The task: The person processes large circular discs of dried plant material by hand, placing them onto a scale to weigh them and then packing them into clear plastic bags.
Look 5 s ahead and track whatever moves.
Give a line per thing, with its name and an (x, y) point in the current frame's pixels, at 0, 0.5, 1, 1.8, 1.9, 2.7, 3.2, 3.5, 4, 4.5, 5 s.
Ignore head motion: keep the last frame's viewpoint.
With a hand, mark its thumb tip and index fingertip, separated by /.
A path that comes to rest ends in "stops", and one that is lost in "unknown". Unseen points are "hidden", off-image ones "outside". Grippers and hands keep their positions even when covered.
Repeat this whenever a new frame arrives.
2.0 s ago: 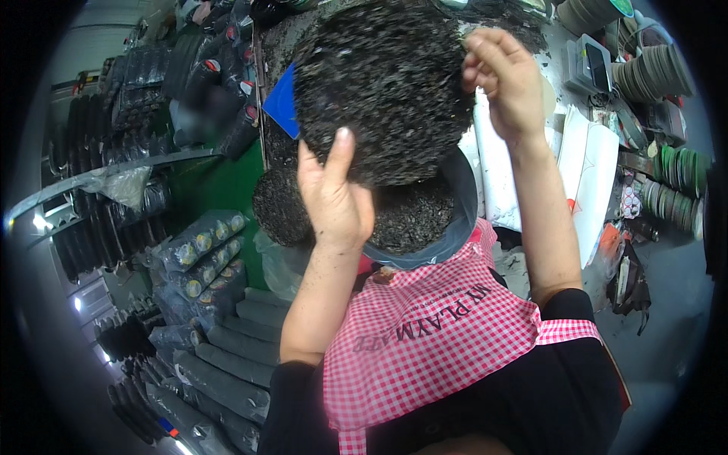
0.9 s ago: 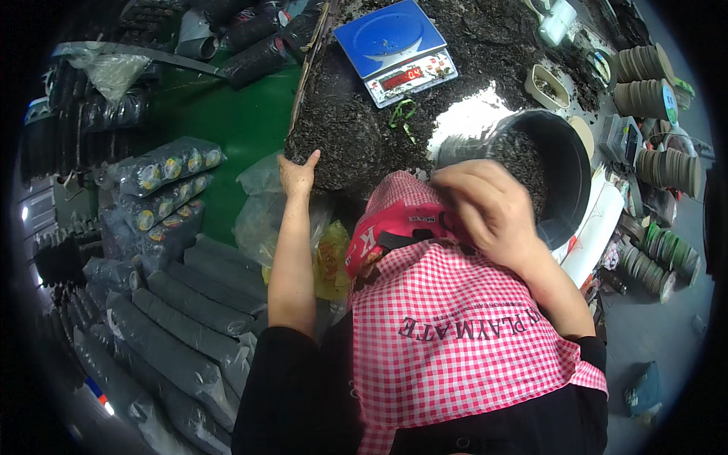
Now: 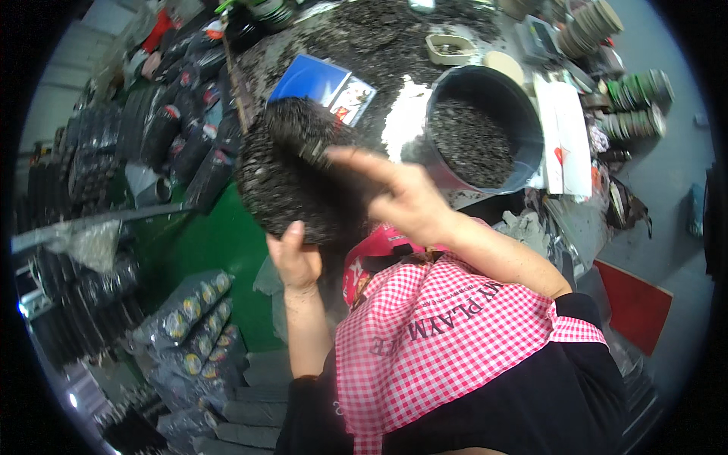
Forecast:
stack of dried seaweed discs: (290, 176) (299, 172) (302, 166) (295, 183) (310, 173) (316, 167) (307, 172) (256, 167) (417, 118) (443, 131) (448, 135)
round dried seaweed disc: (318, 154) (488, 113) (448, 139) (448, 139) (448, 139) hidden hidden hidden hidden hidden hidden
round dried seaweed disc: hidden hidden hidden (326, 146) (407, 155) (452, 141) hidden hidden hidden hidden hidden
stack of dried seaweed discs: hidden hidden hidden hidden hidden hidden hidden (321, 216) (321, 216) (321, 216) (303, 220)
left hand: (297, 225)/(277, 190) (269, 232)/(266, 194) (278, 233)/(290, 188) (299, 230)/(307, 195) (288, 227)/(301, 195) (315, 237)/(319, 201) (281, 236)/(292, 198) (262, 225)/(253, 205) (327, 214)/(285, 164) (390, 177)/(366, 139) (293, 239)/(279, 241)
right hand: (385, 193)/(352, 149) (538, 149)/(531, 130) (387, 213)/(397, 158) (385, 210)/(359, 164) (425, 178)/(412, 118) (364, 238)/(338, 187) (488, 169)/(486, 136) (384, 238)/(360, 208) (457, 148)/(486, 98) (479, 133)/(493, 98) (427, 173)/(408, 163)

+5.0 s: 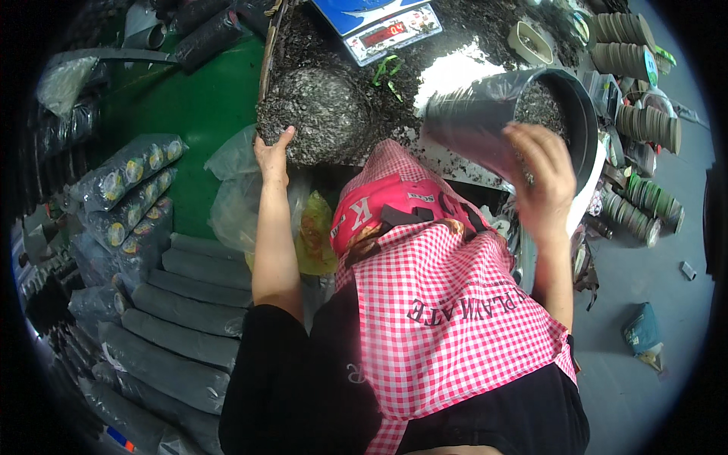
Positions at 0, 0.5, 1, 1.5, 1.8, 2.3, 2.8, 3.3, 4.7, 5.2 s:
stack of dried seaweed discs: (313, 116) (360, 70) (374, 44) (395, 33) (412, 43) (378, 40) (407, 55) (398, 67) (550, 120) (532, 124)
round dried seaweed disc: hidden hidden hidden hidden hidden (580, 88) (532, 133) (561, 146) hidden hidden
left hand: (293, 131)/(271, 126) (376, 160)/(354, 98) (324, 86)/(349, 66) (299, 94)/(341, 51) (372, 167)/(352, 85) (384, 136)/(368, 78) (343, 126)/(347, 75) (350, 167)/(342, 107) (499, 195)/(536, 98) (376, 102)/(349, 72)
right hand: (512, 153)/(508, 134) (363, 171)/(376, 89) (410, 135)/(398, 73) (410, 127)/(403, 77) (401, 168)/(436, 91) (469, 148)/(497, 94) (509, 158)/(527, 132) (419, 177)/(447, 110) (602, 161)/(593, 137) (558, 151)/(557, 102)

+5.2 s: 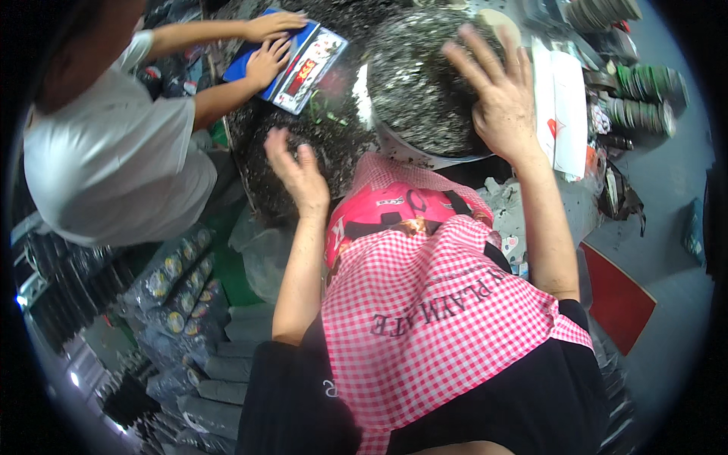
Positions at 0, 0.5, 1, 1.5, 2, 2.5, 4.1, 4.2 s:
stack of dried seaweed discs: (435, 85) (449, 81) (449, 81) (449, 81) hidden hidden hidden hidden
stack of dried seaweed discs: (284, 176) (300, 164) (260, 148) (245, 138) (284, 130) (276, 130) (301, 122) (299, 123)
round dried seaweed disc: hidden hidden hidden (290, 106) (448, 80) (451, 84) hidden hidden
left hand: (310, 144)/(281, 131) (291, 172)/(264, 180) (299, 181)/(270, 154) (289, 204)/(259, 155) (267, 220)/(259, 171) (297, 219)/(262, 175) (282, 220)/(256, 165) (282, 222)/(256, 167)
right hand: (490, 92)/(448, 47) (420, 137)/(391, 129) (317, 194)/(308, 151) (354, 161)/(298, 142) (448, 130)/(422, 109) (330, 198)/(301, 152) (430, 77)/(433, 72) (433, 75)/(436, 71)

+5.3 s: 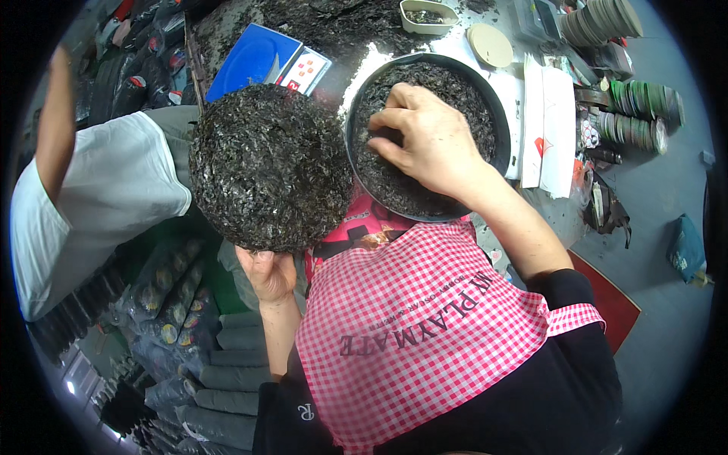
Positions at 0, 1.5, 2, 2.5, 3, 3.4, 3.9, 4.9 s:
stack of dried seaweed discs: (271, 168) (238, 177) (239, 188) (250, 180) (253, 180) (251, 187) (252, 162) (233, 193)
round dried seaweed disc: hidden hidden hidden hidden hidden hidden (450, 128) (424, 158)
left hand: (264, 254)/(240, 209) (231, 250)/(213, 213) (244, 272)/(224, 222) (234, 269)/(222, 220) (242, 273)/(229, 226) (277, 268)/(240, 215) (230, 252)/(230, 196) (273, 254)/(241, 195)
right hand: (380, 139)/(383, 129) (387, 143)/(387, 128) (284, 274)/(243, 211) (464, 165)/(465, 161) (519, 16)/(520, 9) (298, 274)/(259, 202) (494, 175)/(501, 131) (336, 231)/(282, 204)

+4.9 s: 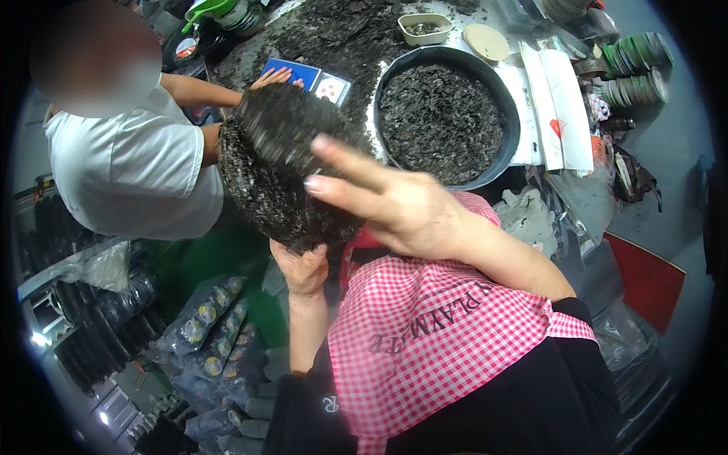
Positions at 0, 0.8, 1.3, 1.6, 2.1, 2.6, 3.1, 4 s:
stack of dried seaweed discs: (279, 188) (284, 181) (319, 147) (317, 136) (263, 144) (208, 169) (209, 201) (210, 253)
round dried seaweed disc: (298, 136) (449, 115) (449, 115) (449, 115) (449, 115) hidden hidden hidden
round dried seaweed disc: hidden hidden hidden hidden (418, 103) (432, 112) stops
clear plastic bag: hidden hidden hidden (532, 134) (532, 134) (499, 135) (466, 90) (462, 83)
left hand: (319, 241)/(286, 192) (315, 266)/(278, 205) (350, 242)/(308, 178) (345, 210)/(305, 166) (251, 211)/(251, 174) (187, 235)/(181, 199) (192, 273)/(187, 239) (204, 323)/(201, 292)
right hand: (376, 206)/(325, 169) (333, 261)/(296, 196) (362, 217)/(359, 135) (376, 187)/(352, 134) (465, 132)/(464, 95) (503, 148)/(503, 152) (460, 159)/(449, 145) (500, 101)/(495, 94)

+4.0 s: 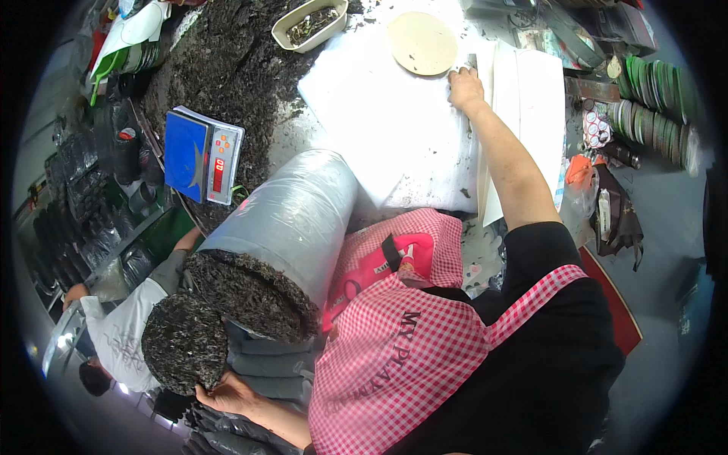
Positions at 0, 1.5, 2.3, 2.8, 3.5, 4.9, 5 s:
stack of dried seaweed discs: (184, 344) (209, 320) (156, 320) (148, 369) (197, 272) (277, 239) (287, 236)
left hand: (195, 386)/(189, 366) (227, 360)/(223, 349) (208, 350)/(173, 316) (193, 390)/(139, 339) (220, 302)/(202, 303) (233, 286)/(206, 226) (237, 274)/(215, 226)

